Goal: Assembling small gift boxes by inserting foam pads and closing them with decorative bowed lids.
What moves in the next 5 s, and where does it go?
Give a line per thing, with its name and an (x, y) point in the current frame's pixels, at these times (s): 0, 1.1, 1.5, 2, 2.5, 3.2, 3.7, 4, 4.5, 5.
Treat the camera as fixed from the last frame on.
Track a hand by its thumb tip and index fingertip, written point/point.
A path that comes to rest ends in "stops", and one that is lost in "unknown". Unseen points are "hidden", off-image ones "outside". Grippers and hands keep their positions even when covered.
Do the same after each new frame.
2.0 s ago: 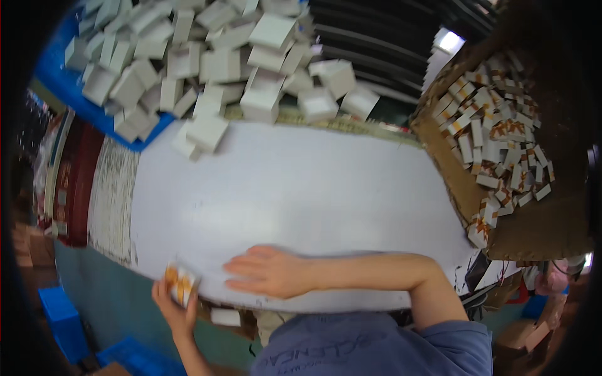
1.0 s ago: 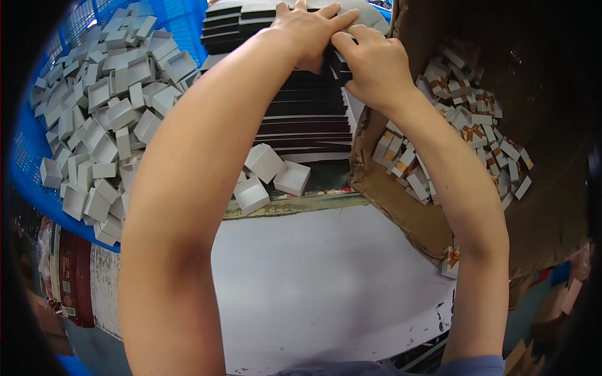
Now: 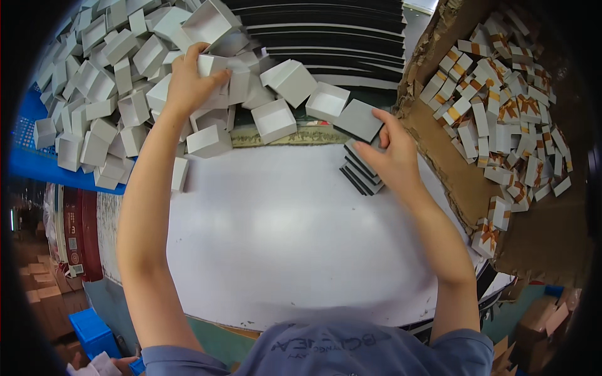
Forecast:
white box base: (214, 71) (296, 278) (309, 279) (374, 223) (328, 268) (327, 286) (259, 279) (237, 279) (198, 278) (198, 278)
grey foam pad: (358, 120) (315, 292) (319, 295) (377, 235) (334, 280) hidden hidden hidden hidden hidden
white lid with gold bow: (486, 239) (486, 239) (486, 239) (478, 227) (386, 275) (331, 287) (257, 278) (191, 285) stops
white box base: hidden hidden hidden hidden hidden hidden hidden (297, 245) (357, 304) (359, 309)
grey foam pad: hidden (413, 210) (413, 210) (413, 210) (413, 210) (413, 210) (413, 210) (425, 209) (353, 291) (351, 292)
white lid with gold bow: hidden hidden hidden hidden (496, 233) (496, 233) (496, 233) (496, 233) (496, 233) (380, 288)
left hand: (227, 73)/(209, 46) (303, 303)/(281, 267) (317, 310)/(305, 268) (370, 287)/(381, 256) (327, 301)/(331, 282) (328, 299)/(326, 267) (273, 295)/(265, 258) (277, 238)/(274, 236) (343, 312)/(355, 289) (344, 306)/(346, 273)
right hand: (358, 146)/(375, 114) (343, 299)/(333, 302) (337, 313)/(330, 309) (465, 229)/(488, 213) (375, 288)/(391, 255) (337, 307)/(323, 297) (413, 217)/(427, 187) (424, 216)/(435, 197) (367, 299)/(360, 290) (387, 256)/(383, 244)

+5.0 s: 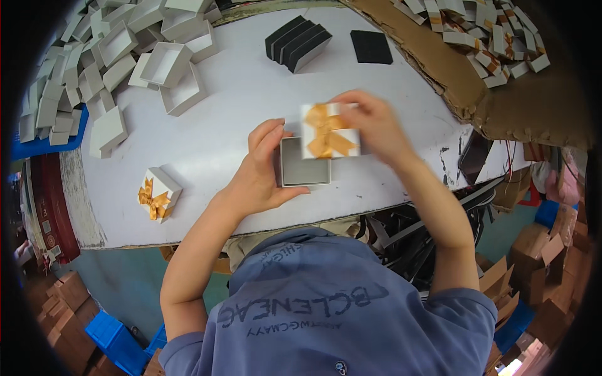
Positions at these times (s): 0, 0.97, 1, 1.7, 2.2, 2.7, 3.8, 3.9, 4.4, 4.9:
stack of foam pads: (297, 43) (297, 43) (297, 43) (297, 43) (304, 31) (245, 3) stops
white box base: (306, 162) (188, 163) stops
white lid with gold bow: (329, 131) (141, 210) stops
white box base: (182, 89) (257, 123) (270, 130) (273, 163) (327, 78) (280, 112) (183, 173) stops
grey foam pad: (372, 47) (321, 87) (305, 106) (274, 160) (326, 79) (281, 110) hidden hidden hidden hidden
white lid with gold bow: hidden hidden hidden hidden (365, 19) (336, 37) (173, 179) stops
white box base: hidden hidden hidden (173, 81) (173, 81) (173, 81) (173, 81) (219, 88) (234, 122) (267, 125)
grey foam pad: hidden hidden hidden hidden hidden hidden (253, 18) (243, 59) (234, 117) (267, 120)
white lid with gold bow: hidden hidden hidden hidden hidden hidden (360, 6) (360, 6) (355, 7) (324, 40)
left hand: (304, 191)/(285, 126) (243, 146)/(241, 115) (267, 160)/(265, 125) (274, 194)/(288, 166) (319, 100)/(322, 61) (280, 137)/(273, 100) (197, 103)/(171, 83) (220, 113)/(199, 83) (240, 151)/(246, 107) (268, 155)/(259, 100)
right hand: (340, 113)/(333, 103) (357, 95)/(345, 75) (335, 115)/(319, 102) (415, 7)/(436, 0) (366, 39)/(394, 3) (344, 40)/(341, 24) (251, 37)/(253, 5) (250, 79)/(232, 48) (360, 34)/(362, 14) (336, 39)/(337, 22)

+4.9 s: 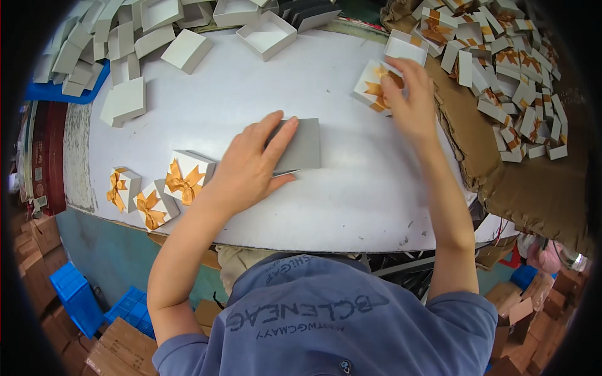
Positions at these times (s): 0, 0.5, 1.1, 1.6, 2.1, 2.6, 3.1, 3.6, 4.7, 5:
stack of foam pads: (310, 13) (310, 13) (310, 13) (310, 13) (315, 23) (333, 54) (333, 54) (333, 54) (333, 54) hidden
white box base: (293, 149) (275, 154) (307, 158) (308, 163) (238, 155) hidden hidden hidden hidden hidden
grey foam pad: (295, 144) (275, 152) (306, 160) hidden hidden hidden hidden hidden hidden hidden
white lid with gold bow: (379, 87) (387, 84) (317, 123) (309, 154) (119, 189) stops
white box base: (266, 36) (266, 36) (266, 36) (266, 36) (252, 42) (295, 111) (276, 130) (317, 145) (118, 145) (118, 145)
grey foam pad: hidden hidden hidden hidden (321, 19) (343, 24) (276, 131) hidden hidden hidden
white lid with gold bow: (406, 48) (406, 48) (406, 48) (406, 48) (406, 48) (394, 54) (378, 64) (321, 133) (106, 150) (106, 150)
white box base: hidden hidden hidden hidden hidden hidden hidden hidden (266, 79) (279, 131)
grey foam pad: hidden hidden hidden hidden hidden hidden (337, 53) (337, 53) (325, 63) (281, 128)
left hand: (286, 177)/(294, 122) (275, 183)/(282, 145) (301, 185)/(283, 107) (296, 179)/(307, 126) (270, 74)/(253, 44) (293, 145)/(281, 94) (271, 166)/(292, 132) (308, 164)/(301, 93) (263, 102)/(244, 55) (286, 175)/(298, 125)
right hand: (385, 82)/(391, 64) (383, 101)/(400, 74) (320, 148)/(316, 120) (320, 176)/(304, 161) (313, 1)/(320, 5) (345, 41)/(344, 34) (368, 85)/(379, 76) (324, 110)/(321, 113) (343, 86)/(337, 74) (370, 109)/(378, 95)

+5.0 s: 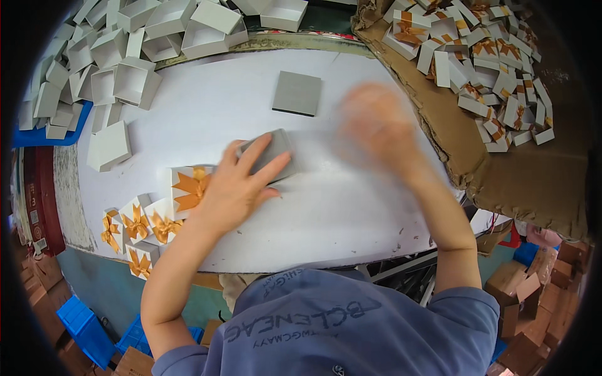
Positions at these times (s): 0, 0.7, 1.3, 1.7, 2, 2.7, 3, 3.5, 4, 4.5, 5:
white box base: (266, 158) (307, 179) (175, 184) (156, 202) (156, 202) (156, 202) (156, 202) (156, 202) hidden hidden hidden
white lid with gold bow: hidden (308, 170) (168, 182) (148, 200) (148, 200) (148, 200) (148, 200) (148, 200) hidden hidden hidden
white box base: (110, 146) (110, 146) (110, 146) (135, 130) (266, 182) (260, 181) (265, 187) (252, 178) (167, 192) hidden hidden
grey foam pad: (297, 93) (297, 93) (283, 117) (280, 116) (272, 176) hidden hidden hidden hidden hidden hidden
white lid with gold bow: hidden (423, 72) (423, 72) (423, 72) (423, 72) (268, 169) (265, 181) (252, 171) (164, 191) (127, 260) hidden
left hand: (278, 199)/(284, 150) (299, 192)/(309, 139) (171, 194)/(145, 156) (154, 144)/(142, 97) (281, 212)/(268, 153) (268, 201)/(250, 140) (264, 195)/(267, 143) (269, 190)/(247, 137) (187, 215)/(156, 181) (151, 252)/(108, 231) (129, 112)/(125, 120)
right hand: (354, 126)/(361, 112) (310, 151)/(305, 144) (295, 135)/(288, 106) (303, 135)/(292, 117) (294, 196)/(278, 187) (273, 148)/(269, 132) (279, 174)/(272, 142) (285, 197)/(256, 159) unknown

